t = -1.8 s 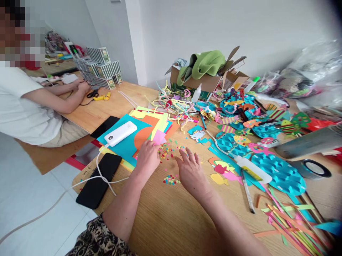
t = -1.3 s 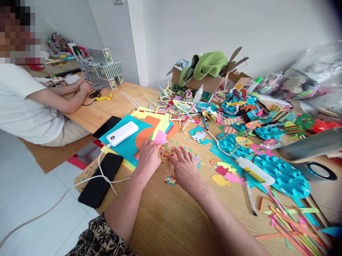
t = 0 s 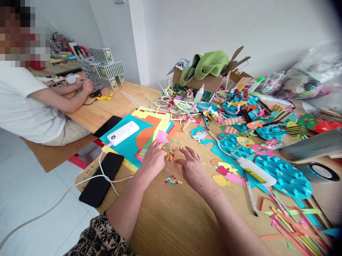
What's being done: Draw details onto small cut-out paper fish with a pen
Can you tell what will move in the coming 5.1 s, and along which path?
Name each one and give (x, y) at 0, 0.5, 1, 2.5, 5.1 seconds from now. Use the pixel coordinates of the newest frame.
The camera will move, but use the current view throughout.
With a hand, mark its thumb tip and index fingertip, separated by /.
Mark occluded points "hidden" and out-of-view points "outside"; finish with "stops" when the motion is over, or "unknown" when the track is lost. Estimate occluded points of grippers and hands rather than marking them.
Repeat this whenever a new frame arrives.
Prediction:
left hand: (160, 156)/(168, 157) (161, 158)/(167, 161) (160, 156)/(167, 159) (158, 156)/(158, 139) unknown
right hand: (183, 164)/(173, 163) (181, 163)/(171, 160) (189, 167)/(179, 163) (179, 159)/(176, 150) (152, 194)/(164, 169)

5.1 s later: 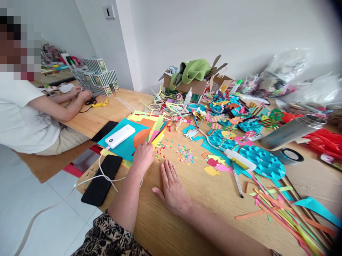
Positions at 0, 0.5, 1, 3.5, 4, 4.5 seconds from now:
right hand: (151, 189)/(160, 166) (156, 169)/(163, 152) (159, 157)/(165, 146) unknown

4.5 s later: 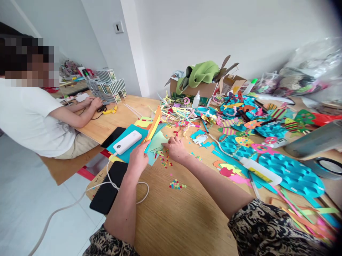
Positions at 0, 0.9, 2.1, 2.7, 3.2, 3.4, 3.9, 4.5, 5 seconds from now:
yellow paper fish: (225, 182) (225, 182) (225, 182) (225, 182) (225, 182) (225, 182) (225, 182) (227, 195) (216, 196)
stack of colored paper sheets: (151, 131) (152, 131) (156, 137) (152, 140) (152, 146) stops
left hand: (142, 154)/(149, 140) (143, 154)/(151, 142) (151, 157)/(158, 148) (170, 159)/(168, 143) (246, 232)/(252, 205) (211, 180)/(210, 161) (212, 196)/(230, 193) (221, 199)/(217, 181) (222, 199)/(217, 188)
right hand: (168, 148)/(162, 146) (162, 148)/(159, 147) (189, 152)/(184, 148) (206, 186)/(205, 199) unknown

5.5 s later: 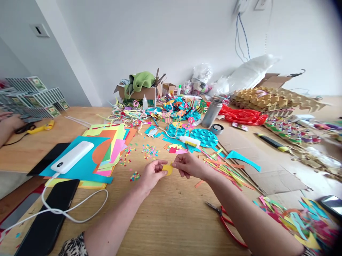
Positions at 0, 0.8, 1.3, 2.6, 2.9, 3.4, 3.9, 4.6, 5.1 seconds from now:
yellow paper fish: (168, 169) (165, 165) (165, 165) (176, 187) (176, 186) (173, 184) (173, 184) (174, 175) (174, 174)
translucent pen with black tip: hidden hidden hidden (228, 200) (218, 178) (197, 167) (184, 188) (201, 166) (199, 162)
small pile of colorful paper fish: (175, 149) (172, 148) (173, 164) stops
left hand: (171, 172)/(168, 164) (165, 167)/(165, 162) (165, 167)/(165, 162) (167, 183)/(177, 190) (168, 182)/(177, 186) (160, 167)/(171, 165) (161, 171)/(171, 172) (178, 189)/(176, 180) (176, 190)/(176, 178)
right hand: (169, 165)/(176, 169) (169, 155)/(168, 148) (174, 160)/(176, 157) (225, 207)/(234, 217) (217, 183)/(223, 192) (194, 169)/(189, 167) (187, 186)/(180, 190) (199, 162)/(191, 167) (197, 164)/(191, 164)

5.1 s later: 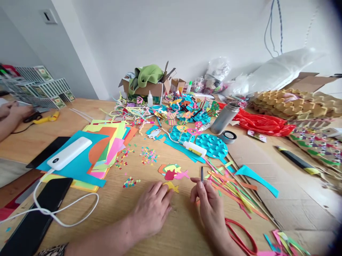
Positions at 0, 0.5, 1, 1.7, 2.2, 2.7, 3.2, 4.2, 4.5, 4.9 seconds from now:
translucent pen with black tip: (202, 179) (189, 183) (189, 196) (232, 225) (211, 181) (194, 183) (194, 187) (193, 198) stops
red-handled scissors: (240, 235) (240, 235) (240, 235) (227, 228) (235, 226) stops
left hand: (171, 205)/(173, 191) (172, 206)/(174, 192) (168, 203)/(171, 193) (170, 204)/(172, 194) (170, 206)/(173, 193) (171, 209)/(172, 195) (173, 211)/(175, 202) (168, 202)/(172, 197) (172, 211)/(176, 200) (169, 206)/(173, 198)
right hand: (199, 182)/(191, 178) (185, 194)/(178, 178) (182, 192)/(175, 182) (227, 226)/(220, 209) (212, 178)/(196, 171) (181, 177)/(182, 182) (178, 180)/(178, 181) (180, 187)/(178, 185) (180, 189)/(182, 192) (180, 187)/(183, 190)

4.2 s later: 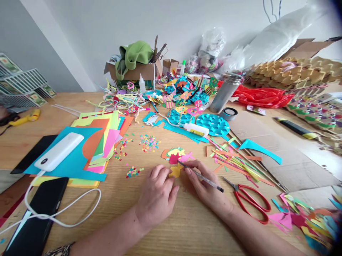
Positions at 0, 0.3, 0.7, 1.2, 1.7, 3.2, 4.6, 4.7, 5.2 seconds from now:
left hand: (176, 185)/(178, 180) (181, 194)/(183, 182) (177, 189)/(180, 181) (179, 192)/(180, 180) stops
right hand: (186, 169)/(184, 168) (186, 171)/(189, 173) (187, 169)/(189, 172) (186, 168)/(190, 175) (185, 168)/(189, 175) stops

